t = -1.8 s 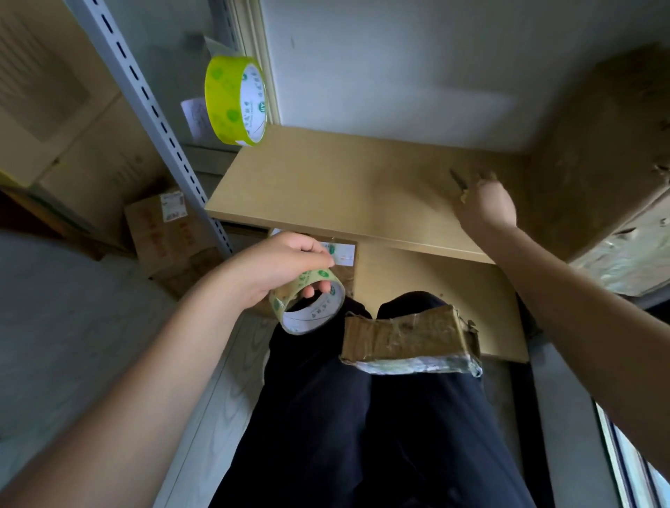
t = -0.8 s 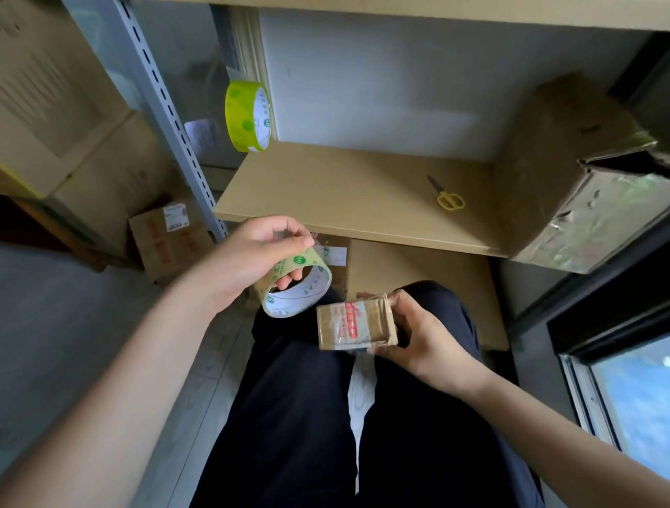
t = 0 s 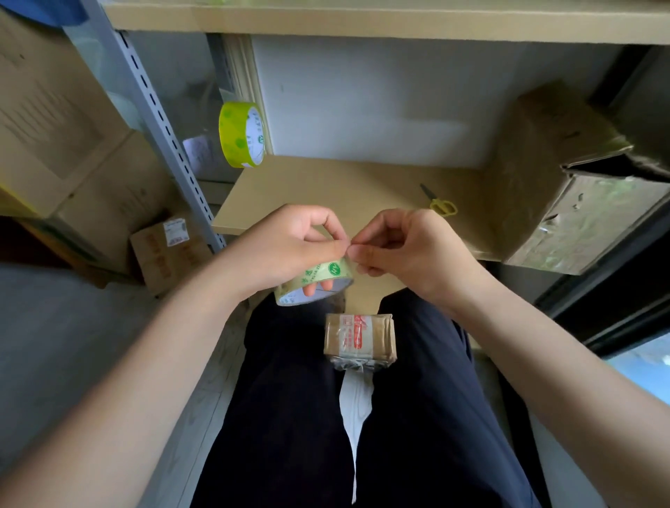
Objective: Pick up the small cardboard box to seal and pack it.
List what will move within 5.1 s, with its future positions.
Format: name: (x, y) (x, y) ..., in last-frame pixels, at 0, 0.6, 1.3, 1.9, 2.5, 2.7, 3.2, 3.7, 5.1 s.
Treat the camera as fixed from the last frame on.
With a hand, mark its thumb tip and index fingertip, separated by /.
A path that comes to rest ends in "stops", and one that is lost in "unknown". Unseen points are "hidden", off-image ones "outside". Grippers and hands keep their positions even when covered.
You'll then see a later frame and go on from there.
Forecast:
small cardboard box: (360, 339) (360, 339) (348, 347) (361, 345) stops
clear tape roll with green print: (313, 280) (281, 316) (275, 332) (280, 334) (282, 327) (277, 327) (268, 335) (227, 316) (304, 227)
yellow-handled scissors: (440, 203) (440, 203) (440, 203) (435, 200) (420, 213) (396, 248) (318, 390) (308, 393) (445, 209)
left hand: (350, 245)/(344, 252) (341, 291)/(324, 301) (332, 315)/(316, 327) (340, 312)/(322, 328) (321, 314)/(319, 322) (319, 314)/(315, 323) (310, 318)/(303, 333) (272, 311)/(263, 315) (327, 206)/(302, 154)
right hand: (346, 256)/(353, 255) (428, 319)/(428, 319) (351, 334)/(340, 318) (452, 205)/(449, 205) (432, 218)/(438, 224) (398, 255)/(390, 281) (308, 364)/(287, 438) (288, 395)/(285, 439) (350, 187)/(330, 197)

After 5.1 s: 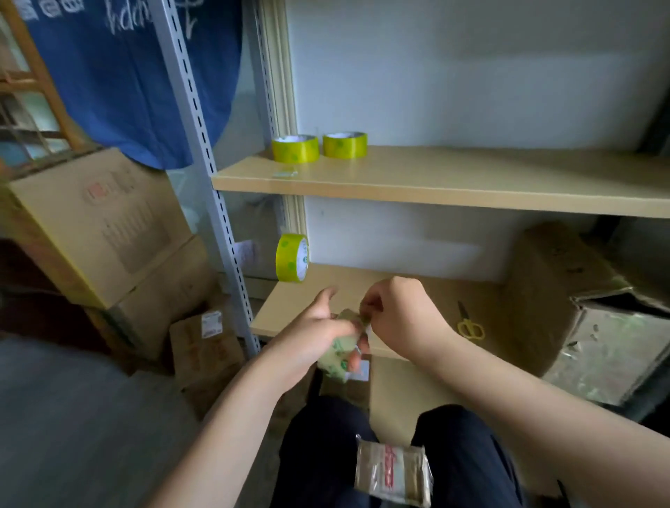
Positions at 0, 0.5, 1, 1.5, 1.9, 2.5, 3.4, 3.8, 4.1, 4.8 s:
small cardboard box: (393, 472) hidden hidden hidden (385, 471) (401, 459) (424, 416) (417, 409) (406, 389) (408, 383)
clear tape roll with green print: (341, 348) (331, 270) (343, 264) (338, 263) (354, 258) stops
left hand: (362, 330)/(342, 282) (331, 229)/(333, 237) (339, 232)/(343, 236) (336, 237)/(333, 233) (372, 406)/(374, 385) (392, 401)/(390, 391) (421, 404)/(422, 411) (414, 400)/(402, 400) (403, 393)/(391, 392) (439, 387)/(443, 373)
right hand: (381, 313)/(364, 319) (364, 137)/(370, 143) (323, 171)/(361, 120) (362, 164)/(370, 147) (376, 480)/(372, 401) (411, 475)/(414, 432) (433, 404)/(430, 410) (425, 421)/(431, 441) (413, 403)/(407, 411) (463, 408)/(471, 397)

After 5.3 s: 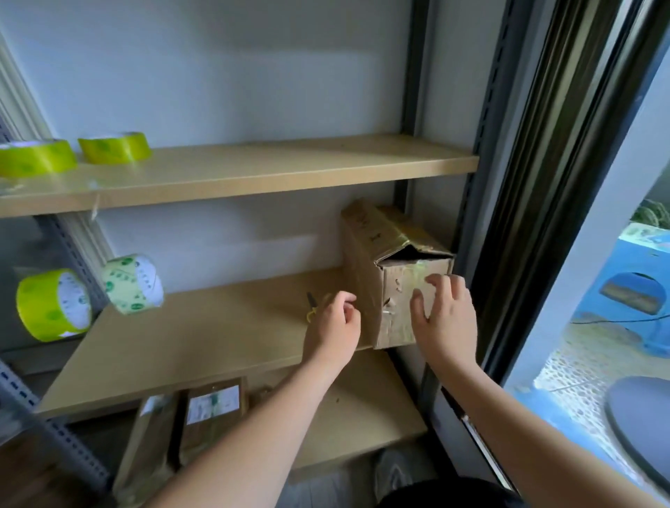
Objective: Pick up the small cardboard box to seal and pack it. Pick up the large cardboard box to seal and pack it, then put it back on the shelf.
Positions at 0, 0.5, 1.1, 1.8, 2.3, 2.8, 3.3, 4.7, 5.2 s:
small cardboard box: (271, 395) (271, 395) (272, 400) (278, 402) (258, 408) hidden hidden hidden hidden
large cardboard box with yellow tape: (396, 272) (396, 272) (396, 272) (396, 272) (396, 272) (396, 272) (388, 288) (296, 441) (251, 479)
left hand: (348, 305)/(358, 298) (291, 428)/(282, 414) (302, 409)/(279, 410) (273, 425)/(280, 427) (286, 392)/(284, 397) (377, 276)/(355, 259) (350, 252)/(343, 263) (155, 330)/(167, 339) (128, 370)/(90, 322)
right hand: (419, 289)/(427, 281) (323, 426)/(314, 403) (307, 427)/(302, 408) (287, 420)/(296, 404) (308, 387)/(301, 377) (413, 263)/(437, 226) (435, 261)/(436, 267) (348, 351)/(343, 348) (321, 377)/(329, 337)

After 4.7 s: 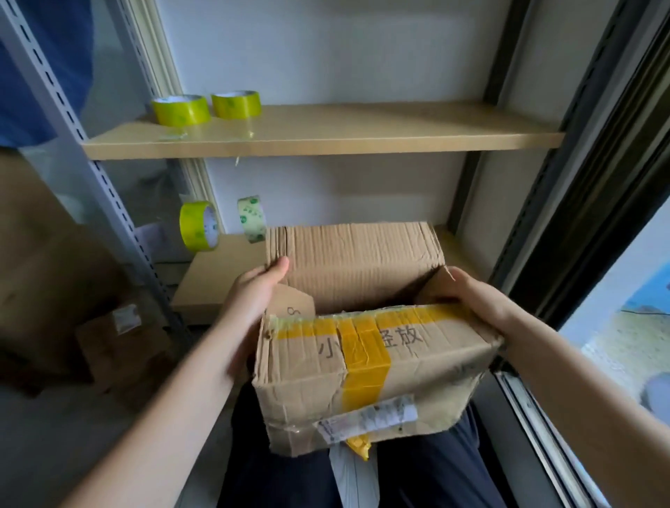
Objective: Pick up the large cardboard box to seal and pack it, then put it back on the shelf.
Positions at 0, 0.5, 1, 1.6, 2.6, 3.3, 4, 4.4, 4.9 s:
large cardboard box with yellow tape: (368, 351) (342, 364) (345, 368) (362, 358) (363, 358) (334, 295) stops
clear tape roll with green print: (252, 218) (252, 218) (252, 218) (252, 218) (252, 218) (256, 218) (229, 207) (206, 149) (219, 193)
left hand: (286, 252)/(287, 261) (275, 274)/(246, 240) (259, 307)/(268, 293) (272, 295)/(281, 280) (346, 373)/(332, 286) (255, 186)/(223, 182) (232, 167)/(238, 174) (211, 94)/(221, 98) (237, 137)/(252, 150)
right hand: (429, 284)/(421, 284) (405, 301)/(410, 276) (421, 304)/(398, 279) (425, 279)/(400, 265) (372, 275)/(368, 280) (274, 174)/(278, 171) (231, 152)/(214, 151) (215, 81)/(194, 66) (258, 74)/(246, 87)

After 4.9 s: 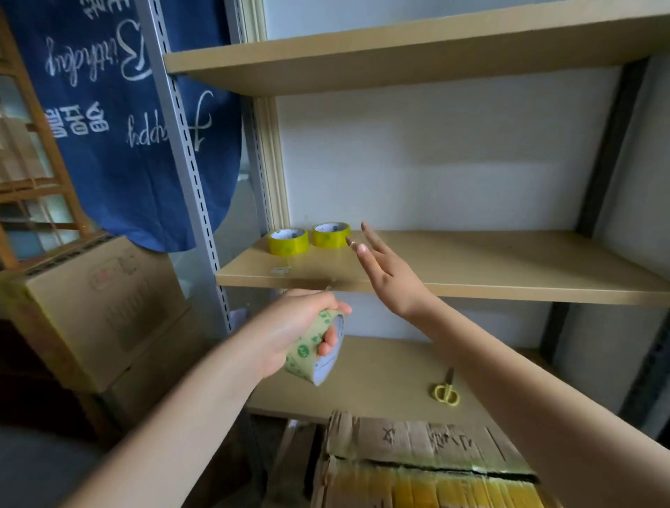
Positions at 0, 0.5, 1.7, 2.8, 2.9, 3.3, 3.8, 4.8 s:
large cardboard box with yellow tape: (429, 466) (429, 466) outside outside outside outside outside outside
clear tape roll with green print: (315, 346) (350, 382) (421, 447) (420, 455) (416, 456) (430, 462) (269, 441) (296, 502)
left hand: (337, 303)/(348, 312) (384, 347)/(396, 368) (468, 457)/(452, 478) (456, 469)/(439, 488) (451, 466)/(435, 487) (469, 452)/(449, 459) (338, 418)/(281, 397) (330, 459)/(291, 486)
right hand: (358, 246)/(345, 247) (454, 319)/(437, 284) outside/(545, 481) (497, 437)/(500, 401) (511, 407)/(518, 367) (475, 437)/(463, 409) (478, 450)/(467, 409) (377, 476)/(356, 424)

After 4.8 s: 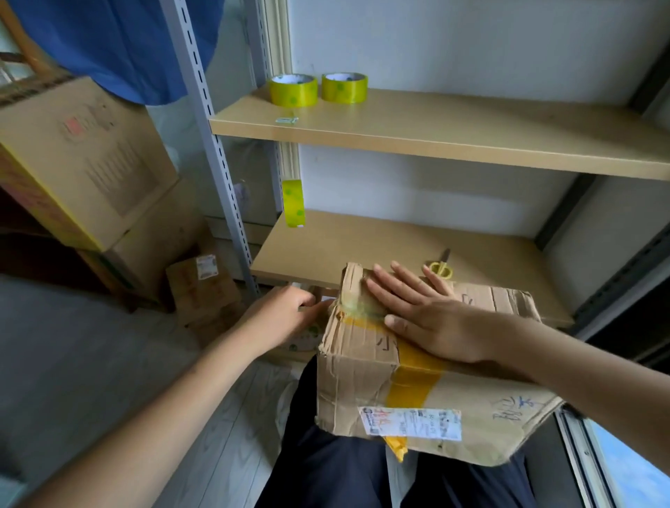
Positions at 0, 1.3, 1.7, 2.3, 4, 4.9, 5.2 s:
large cardboard box with yellow tape: (429, 367) (444, 370) (451, 353) stops
clear tape roll with green print: (306, 333) (317, 340) (328, 333) (359, 322) (329, 389) (305, 383) (312, 352)
yellow-handled scissors: (441, 266) (441, 266) (441, 266) (443, 257) (411, 431) (473, 303) (436, 249)
left hand: (339, 302)/(300, 323) (352, 318)/(352, 322) (361, 309)/(361, 311) (390, 295)/(384, 301) (356, 346)/(361, 357) (337, 350)/(339, 364) (335, 308)/(341, 321)
right hand: (387, 312)/(367, 273) (348, 289)/(348, 299) (355, 261)/(352, 269) (429, 263)/(440, 255) (379, 423)/(418, 495) (435, 333)/(452, 357) (430, 254)/(441, 273)

